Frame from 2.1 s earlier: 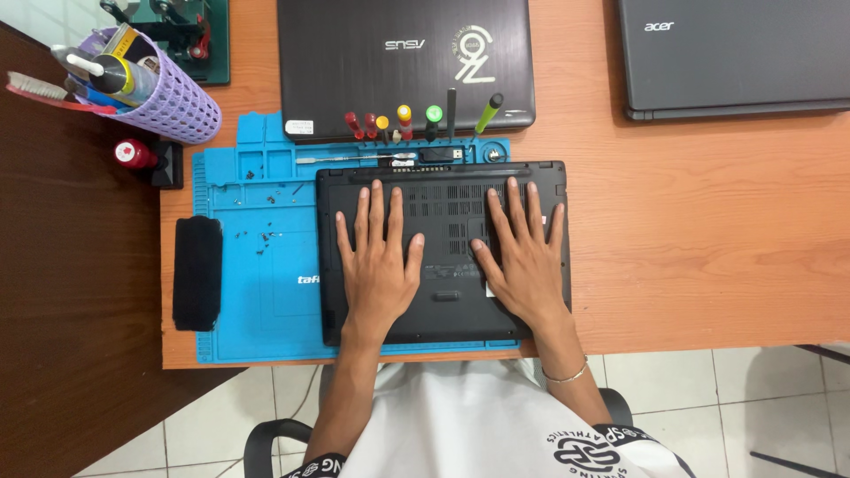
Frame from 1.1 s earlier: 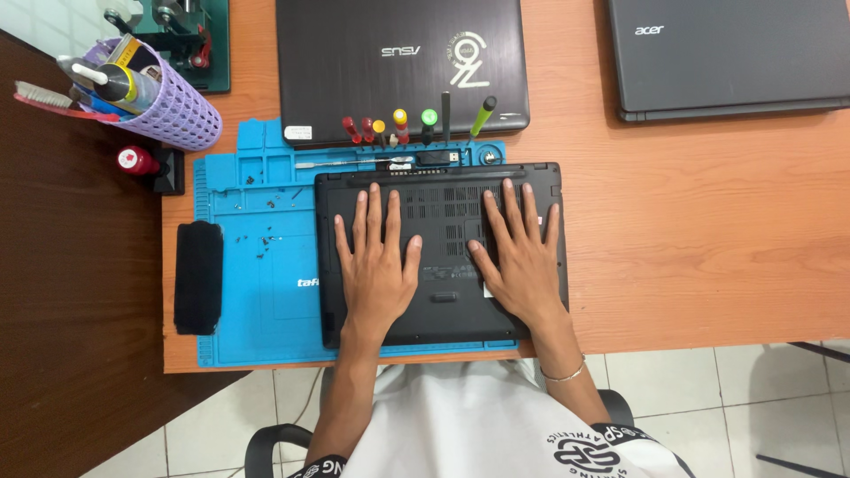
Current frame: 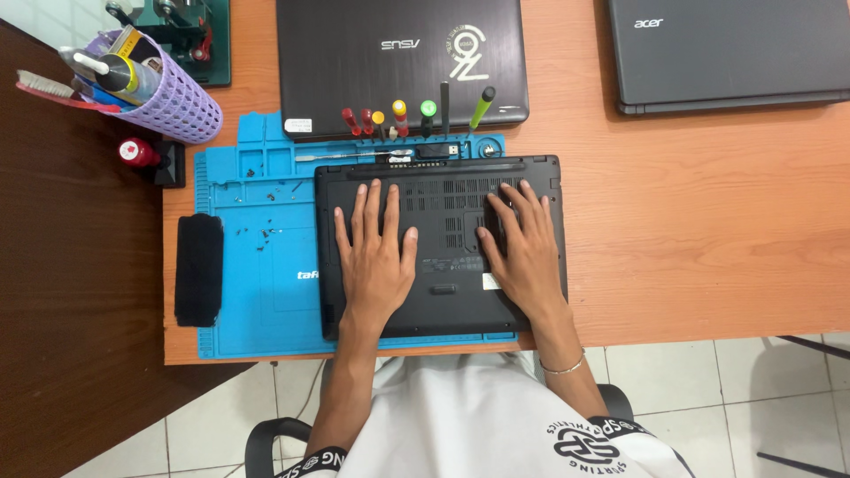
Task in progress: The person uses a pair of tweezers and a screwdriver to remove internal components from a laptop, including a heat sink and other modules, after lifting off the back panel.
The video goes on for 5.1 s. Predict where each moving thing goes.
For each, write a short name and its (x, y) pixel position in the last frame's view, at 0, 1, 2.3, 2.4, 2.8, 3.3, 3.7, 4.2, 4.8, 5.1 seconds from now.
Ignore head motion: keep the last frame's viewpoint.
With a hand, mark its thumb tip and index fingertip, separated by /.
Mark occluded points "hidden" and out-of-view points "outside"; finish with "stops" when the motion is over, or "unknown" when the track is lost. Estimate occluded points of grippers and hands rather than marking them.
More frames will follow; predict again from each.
metal pry tool (spudger): (352, 157) (352, 157) (352, 157) (348, 165) (339, 167) (376, 235) (389, 253) (404, 275) (454, 258) (482, 252)
left hand: (414, 232)/(393, 189) (337, 206)/(335, 207) (306, 166)/(307, 162) (305, 166)/(307, 162) (291, 176)/(290, 174) (323, 248)/(320, 245) (342, 270)/(333, 269) (344, 288)/(342, 292) (384, 282)/(383, 285) (365, 270)/(367, 267)
right hand: (481, 231)/(492, 197) (460, 214)/(465, 205) (390, 184)/(391, 152) (391, 185)/(392, 151) (391, 196)/(387, 154) (408, 234)/(410, 225) (428, 246)/(427, 239) (425, 273)/(427, 266) (444, 261)/(439, 255) (468, 253)/(468, 250)

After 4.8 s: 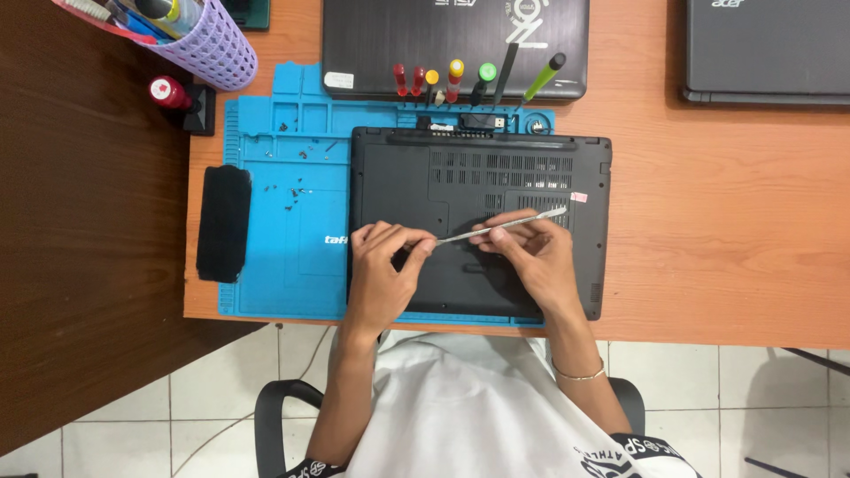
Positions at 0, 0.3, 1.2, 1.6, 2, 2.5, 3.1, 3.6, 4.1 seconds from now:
metal pry tool (spudger): (494, 228) (524, 226) (519, 252) (518, 250) (522, 239) (524, 223) (525, 219) stops
left hand: (433, 243)/(430, 246) (413, 227)/(415, 224) (408, 228)/(411, 223) (409, 227)/(412, 224) (410, 226)/(413, 222) (439, 241)/(419, 198) (450, 236)/(414, 184) (448, 237)/(411, 182) (425, 236)/(393, 182)
right hand: (496, 229)/(489, 222) (523, 225)/(522, 221) (505, 247)/(524, 255) (499, 245)/(503, 238) (502, 231)/(494, 219) (502, 218)/(492, 210) (504, 215)/(495, 207) stops

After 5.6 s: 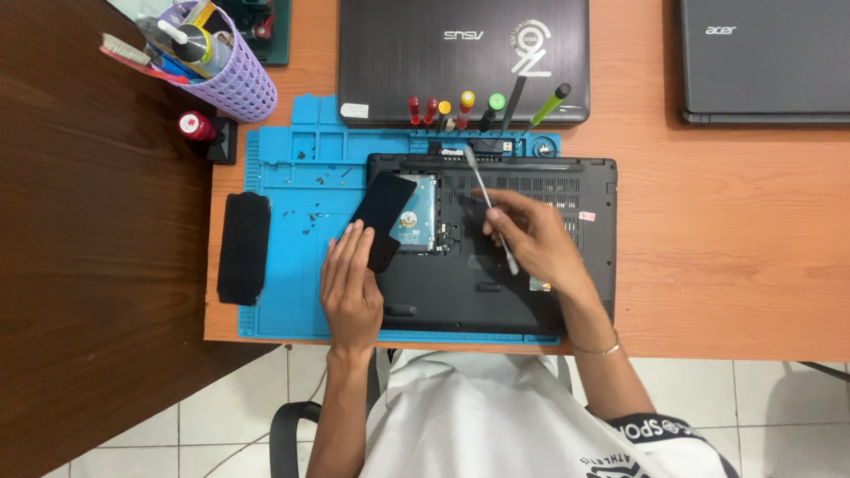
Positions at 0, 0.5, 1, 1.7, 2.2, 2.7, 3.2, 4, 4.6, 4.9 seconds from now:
metal pry tool (spudger): (491, 210) (426, 154) (419, 151) (416, 160) (417, 134) stops
black hard drive cover with silver underside: (380, 220) (363, 237) (347, 239) (369, 232) (411, 233) (471, 206) (594, 200) (668, 165) (669, 158) (670, 158)
left hand: (361, 257)/(370, 231) (337, 274)/(350, 246) (320, 281)/(334, 252) (340, 263)/(357, 239) (379, 255)/(392, 239) (445, 213)/(440, 200) (583, 196)/(585, 171) (715, 203)/(701, 138) (720, 188)/(706, 131) (716, 190)/(705, 134)
right hand: (489, 212)/(479, 194) (449, 161)/(432, 146) (442, 157)/(418, 147) (441, 163)/(412, 142) (452, 199)/(430, 181) (535, 208)/(531, 202) (666, 220)/(669, 199) (748, 179)/(753, 156) (756, 170)/(762, 145) (758, 170)/(765, 145)

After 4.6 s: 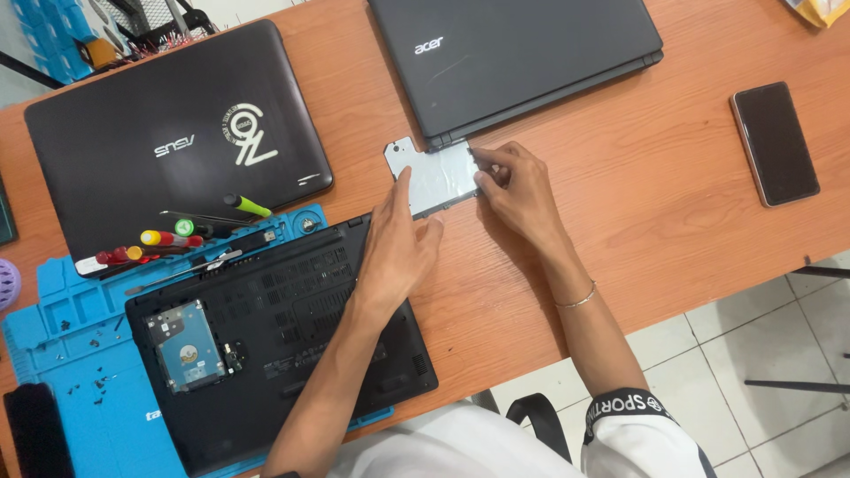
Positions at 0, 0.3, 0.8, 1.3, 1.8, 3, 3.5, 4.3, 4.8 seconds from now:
metal pry tool (spudger): (183, 274) (183, 274) (183, 274) (183, 274) (183, 274) (195, 312) (205, 311) (233, 335) (287, 374)
left hand: (439, 218)/(403, 169) (439, 219)/(406, 170) (426, 226)/(398, 177) (308, 292)/(308, 272) (231, 371)/(237, 368) (125, 346)/(125, 337) (123, 348)/(122, 345) (133, 402)/(129, 400) (218, 437)/(220, 427)
right hand: (477, 173)/(471, 146) (478, 172)/(472, 145) (478, 179)/(476, 153) (392, 263)/(383, 241) (318, 323)/(313, 313) (203, 319)/(197, 300) (217, 308)/(202, 297) (262, 344)/(250, 330) (317, 366)/(309, 355)

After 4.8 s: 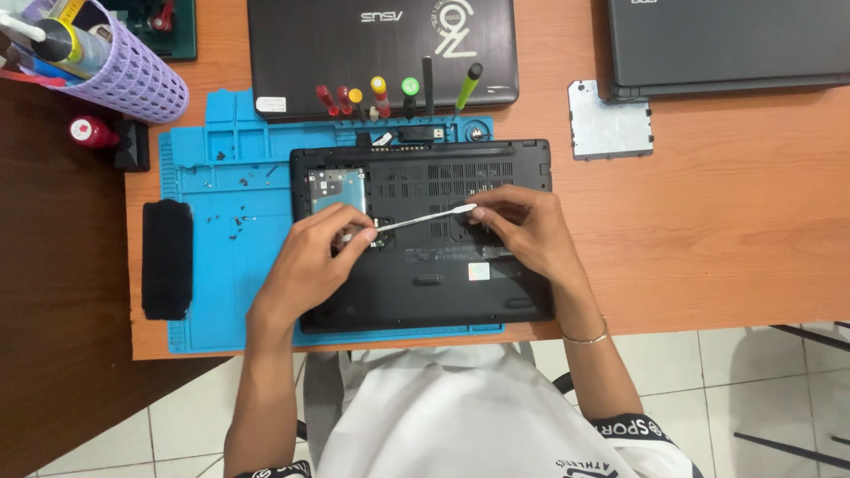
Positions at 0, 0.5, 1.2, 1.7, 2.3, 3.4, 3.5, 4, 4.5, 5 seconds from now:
metal pry tool (spudger): (409, 222) (383, 263) (391, 262) (396, 274) (407, 284) (407, 261) (408, 261) (420, 262) (413, 266) (407, 252)
left hand: (370, 233)/(368, 228) (375, 267)/(374, 265) (393, 268)/(386, 270) (386, 282)/(382, 277) (401, 294)/(396, 288) (410, 266)/(400, 273) (411, 263)/(401, 271) (423, 259)/(410, 266) (421, 264)/(410, 274) (420, 252)/(401, 257)
right hand: (475, 213)/(470, 201) (471, 237)/(463, 217) (467, 246)/(460, 223) (470, 245)/(463, 220) (468, 248)/(464, 218) (470, 248)/(468, 217) (471, 248)/(469, 217) (471, 248)/(469, 215) (466, 246)/(465, 212) (465, 245)/(465, 208)

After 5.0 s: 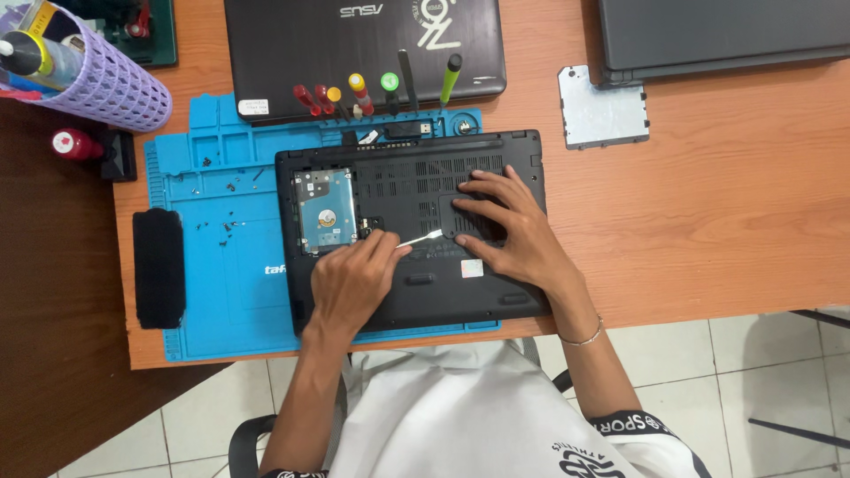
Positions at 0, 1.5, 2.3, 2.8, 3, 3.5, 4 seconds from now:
metal pry tool (spudger): (394, 248) hidden (336, 200) (292, 142) (296, 145) (298, 148) (292, 119)
small black vented RAM cover: (471, 216) (459, 209) (435, 200) (410, 182) (401, 182) (395, 183) (387, 184)
left hand: (406, 248)/(388, 254) (434, 220)/(421, 212) (327, 204)/(339, 194) (299, 146)/(309, 138) (300, 147)/(310, 137) (298, 147)/(306, 141) (281, 167)/(288, 150)
right hand: (451, 240)/(450, 203) (472, 229)/(459, 186) (471, 215)/(442, 184) (417, 207)/(395, 167) (408, 205)/(385, 163) (404, 205)/(380, 162) (398, 208)/(373, 163)

